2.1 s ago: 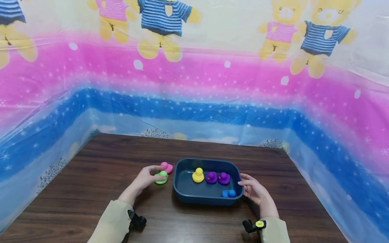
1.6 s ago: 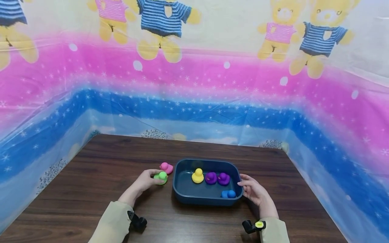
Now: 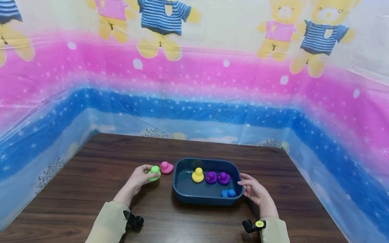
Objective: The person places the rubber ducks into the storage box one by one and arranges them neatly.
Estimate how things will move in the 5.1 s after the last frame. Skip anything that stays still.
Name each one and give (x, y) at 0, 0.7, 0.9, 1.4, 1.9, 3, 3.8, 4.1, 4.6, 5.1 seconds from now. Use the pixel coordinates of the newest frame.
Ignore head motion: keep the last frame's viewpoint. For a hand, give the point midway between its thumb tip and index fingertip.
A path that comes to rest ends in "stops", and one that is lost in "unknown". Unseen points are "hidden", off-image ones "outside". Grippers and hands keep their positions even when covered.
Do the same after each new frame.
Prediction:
green rubber duck: (154, 173) (166, 163) (176, 160) (201, 168) (213, 181) (215, 192) stops
left hand: (157, 169) (167, 158) (177, 156) (200, 165) (212, 178) (212, 189) (209, 177) (200, 160) (179, 148) (165, 149)

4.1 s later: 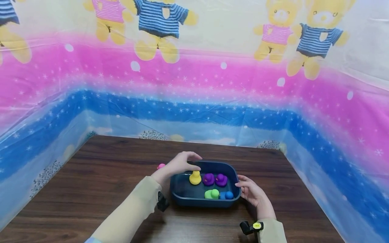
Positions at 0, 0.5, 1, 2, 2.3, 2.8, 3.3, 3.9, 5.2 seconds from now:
pink rubber duck: (162, 167) (162, 167) (162, 167) (162, 167) (164, 170) (164, 169) (161, 167) (158, 166) (191, 169)
left hand: (198, 162) (176, 150) (163, 151) (164, 162) (163, 164) (162, 164) (161, 163) (159, 161) (190, 165)

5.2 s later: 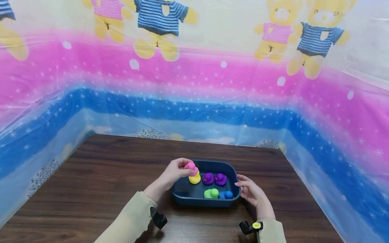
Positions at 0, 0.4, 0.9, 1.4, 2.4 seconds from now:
pink rubber duck: (191, 169) (195, 176) (197, 181) (198, 187) (196, 191)
left hand: (190, 165) (194, 171) (196, 176) (197, 182) (194, 187)

